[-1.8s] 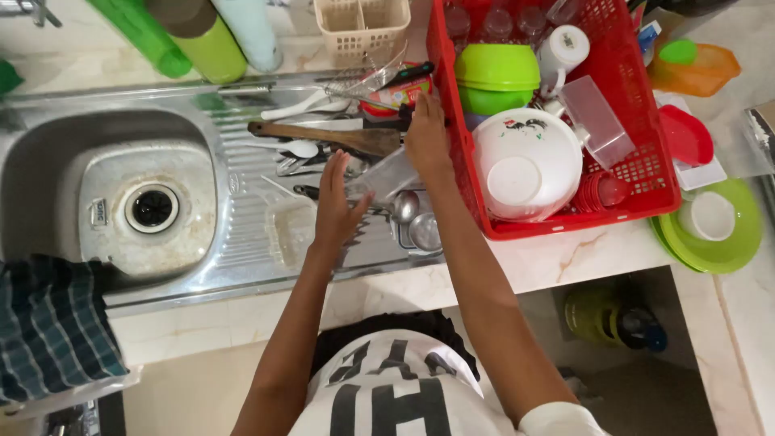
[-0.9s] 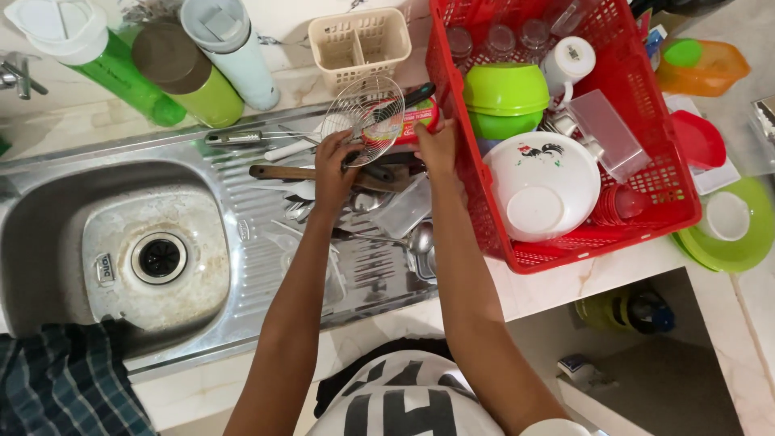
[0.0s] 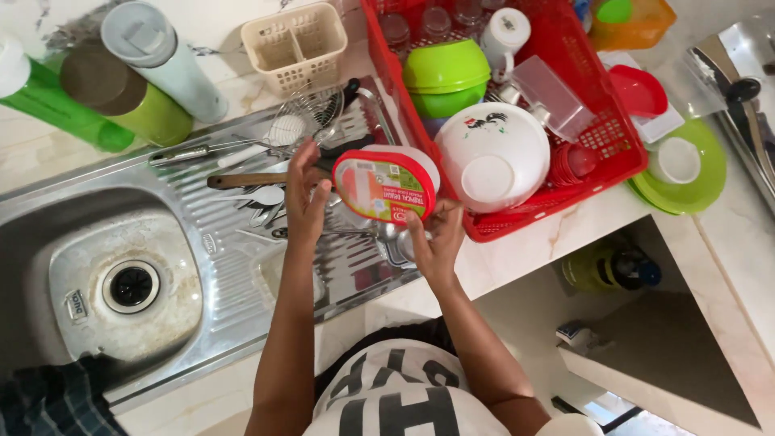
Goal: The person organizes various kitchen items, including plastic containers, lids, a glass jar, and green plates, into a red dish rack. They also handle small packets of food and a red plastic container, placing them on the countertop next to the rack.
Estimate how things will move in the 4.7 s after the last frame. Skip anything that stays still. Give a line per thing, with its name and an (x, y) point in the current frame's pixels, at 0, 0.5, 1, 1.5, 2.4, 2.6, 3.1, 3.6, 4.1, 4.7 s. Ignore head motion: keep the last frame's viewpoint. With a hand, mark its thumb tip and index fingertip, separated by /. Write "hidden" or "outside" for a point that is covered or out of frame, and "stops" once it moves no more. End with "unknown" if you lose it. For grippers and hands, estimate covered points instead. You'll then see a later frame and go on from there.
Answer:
ice cream tub with red and green lid: (384, 185) (441, 184) (432, 12) (377, 31) (404, 49) stops
red ice cream lid with pink label: (637, 92) (637, 92) (637, 92) (637, 92) (637, 92) (637, 92) (637, 92) (637, 92) (627, 111) (736, 79)
left hand: (330, 180)/(313, 144) (412, 184)/(400, 171) (437, 196)/(418, 167) (415, 225)/(391, 206) (362, 263)/(345, 244) (353, 284)/(343, 265) (449, 301)/(454, 279) (502, 268)/(514, 255) (522, 227)/(532, 217) (545, 224)/(557, 210)
right hand: (409, 213)/(430, 209) (495, 201)/(498, 178) (467, 14)/(476, 9) (412, 30)/(423, 29) (366, 230)/(327, 208) (354, 259)/(326, 223) (486, 282)/(493, 265) (621, 192)/(632, 173) (610, 142)/(615, 136) (756, 106)/(763, 94)

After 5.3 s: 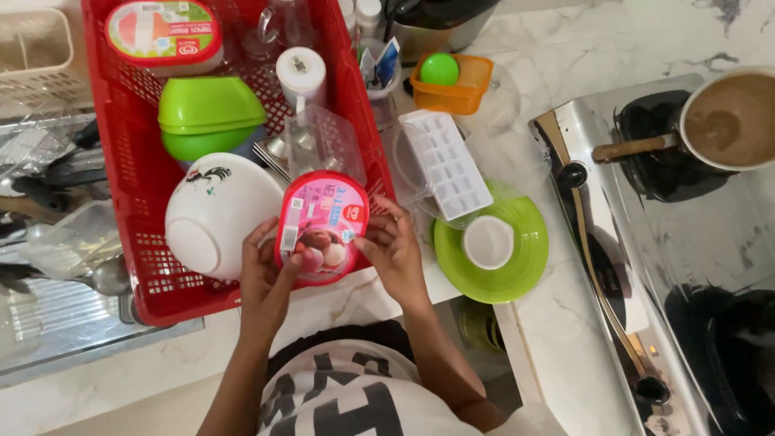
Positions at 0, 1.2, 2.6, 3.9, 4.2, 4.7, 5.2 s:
red ice cream lid with pink label: (322, 228) (219, 173) (166, 126) stops
clear square plastic container: (515, 163) (515, 163) (528, 156) (249, 170) (239, 200) (266, 222) (279, 130)
left hand: (300, 255)/(274, 219) (266, 226)/(201, 182) (286, 211)/(295, 199) (244, 216)/(209, 192) (247, 258)/(194, 224) (252, 259)/(210, 236) (286, 149)/(230, 98)
right hand: (357, 241)/(382, 197) (340, 205)/(346, 170) (504, 184)/(525, 163) (310, 215)/(338, 159) (304, 258)/(331, 185) (330, 250)/(354, 194) (331, 171)/(353, 119)

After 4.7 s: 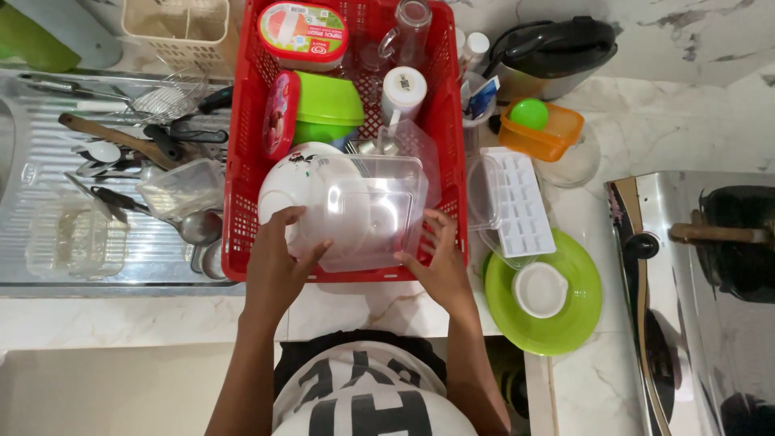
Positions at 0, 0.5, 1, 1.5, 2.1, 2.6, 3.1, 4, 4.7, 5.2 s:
clear square plastic container: (367, 213) (402, 138) (399, 138) (410, 144) (416, 160) stops
orange plastic container: (541, 130) (541, 130) (541, 130) (541, 130) (544, 133) (454, 188) (437, 210) (468, 216) (430, 140) (404, 97)
small jar with green lid: (529, 115) (529, 115) (529, 115) (529, 115) (532, 120) (430, 173) (422, 197) (381, 62) (368, 56) (368, 56)
left hand: (331, 243)/(302, 214) (387, 156)/(351, 101) (394, 170)/(369, 112) (403, 183)/(382, 117) (382, 191)/(380, 163) (431, 198)/(436, 165) (437, 219)/(424, 183) (401, 63)/(366, 35) (363, 135)/(357, 83) (365, 136)/(343, 79)
right hand: (395, 256)/(429, 212) (418, 185)/(452, 144) (420, 175)/(435, 153) (435, 200)/(443, 170) (536, 169)/(553, 159) (472, 235)/(473, 231) (450, 256)/(454, 253) (472, 273)/(486, 265) (444, 202)/(457, 190) (440, 137)/(401, 150)

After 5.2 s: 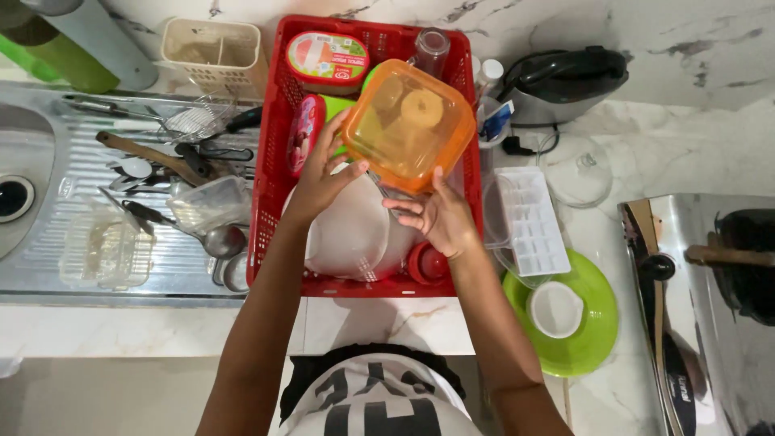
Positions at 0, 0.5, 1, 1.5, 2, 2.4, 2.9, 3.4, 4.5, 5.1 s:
clear square plastic lid: (499, 212) (499, 212) (499, 212) (499, 212) (496, 216) (508, 195) (362, 235) (376, 245) (401, 245) (369, 249)
white ice cube tray: (532, 220) (532, 220) (532, 220) (532, 220) (532, 220) (532, 220) (532, 220) (532, 220) (519, 215) (432, 195)
left hand: (370, 165)/(350, 111) (391, 154)/(362, 117) (405, 162)/(381, 112) (417, 172)/(409, 122) (400, 224)/(402, 200) (348, 229)/(343, 203) (325, 232)/(315, 196) (350, 235)/(356, 209) (398, 262)/(412, 253) (445, 279)/(421, 209)
right hand: (443, 164)/(406, 175) (470, 165)/(441, 176) (448, 187)/(459, 169) (509, 204)/(518, 192) (506, 231)/(509, 234) (525, 241)/(541, 245) (394, 272)/(398, 264) (413, 249)/(414, 217) (496, 250)/(545, 232) (464, 251)/(447, 210)

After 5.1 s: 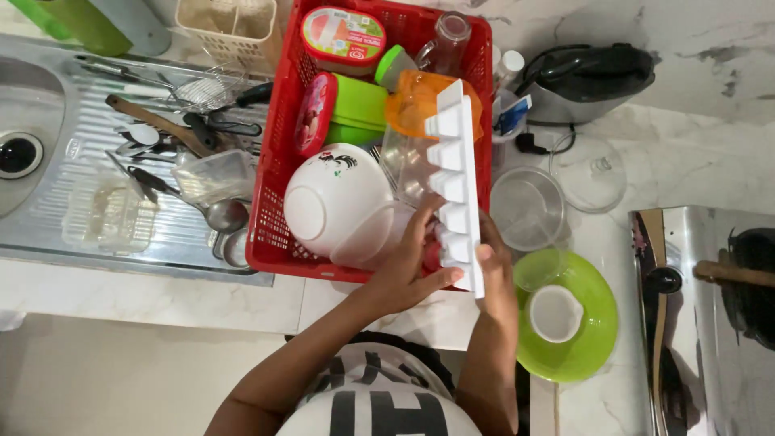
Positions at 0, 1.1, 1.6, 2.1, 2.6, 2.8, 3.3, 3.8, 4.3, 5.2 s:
orange plastic container: (424, 104) (424, 104) (424, 104) (424, 104) (424, 104) (424, 104) (424, 104) (436, 114) (442, 118) (442, 118)
white ice cube tray: (458, 188) (313, 110) (323, 115) (309, 119) stops
small clear oblong lid: (536, 266) (536, 266) (536, 266) (529, 272) (508, 247) (430, 264) (433, 227) (431, 247) (416, 245) (414, 256)
left hand: (464, 274)/(446, 201) (316, 146)/(290, 107) (338, 150)/(320, 113) (390, 235)/(398, 218) (403, 246)/(402, 219) (412, 269)/(412, 234) (394, 176)/(401, 149) (443, 155)/(463, 101) (411, 231)/(423, 199) (408, 257)/(421, 235)
right hand: (485, 248)/(469, 205) (446, 213)/(423, 182) (547, 231)/(564, 213) (491, 278)/(514, 254) (510, 281)/(525, 274) (433, 277)/(430, 252) (437, 226)/(446, 199) (447, 250)/(447, 224) (406, 265)/(421, 239) (504, 234)/(502, 223)

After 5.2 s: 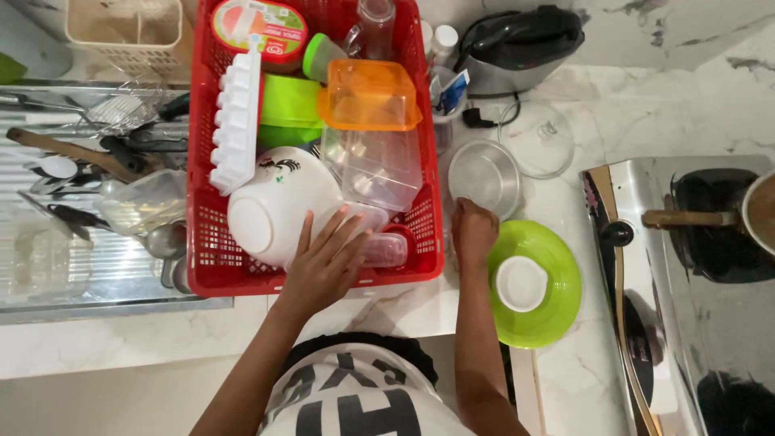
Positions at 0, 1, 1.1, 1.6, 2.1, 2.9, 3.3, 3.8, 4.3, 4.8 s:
round aluminium pan: (484, 179) (394, 107) (359, 86) (336, 83) (336, 90) stops
plastic cup of sachets: (447, 94) (447, 94) (447, 94) (447, 94) (447, 94) (432, 91) (439, 104) (440, 107) (442, 126) (430, 181)
flat clear box of packets: (442, 133) (442, 133) (442, 133) (442, 133) (442, 133) (438, 125) (466, 127) (487, 83) stops
left hand: (364, 252)/(373, 229) (355, 249)/(333, 208) (352, 249)/(326, 205) (348, 245)/(321, 203) (344, 242)/(322, 200) (338, 242)/(322, 200) (335, 244)/(322, 203) stops
right hand: (463, 211)/(458, 200) (440, 163)/(446, 162) (399, 135)/(404, 133) (357, 97)/(362, 100) (387, 139)/(381, 128) (416, 139)/(440, 120) (464, 149)/(468, 123) (510, 130)/(516, 115) (463, 132)/(466, 135) (457, 156)/(456, 151)

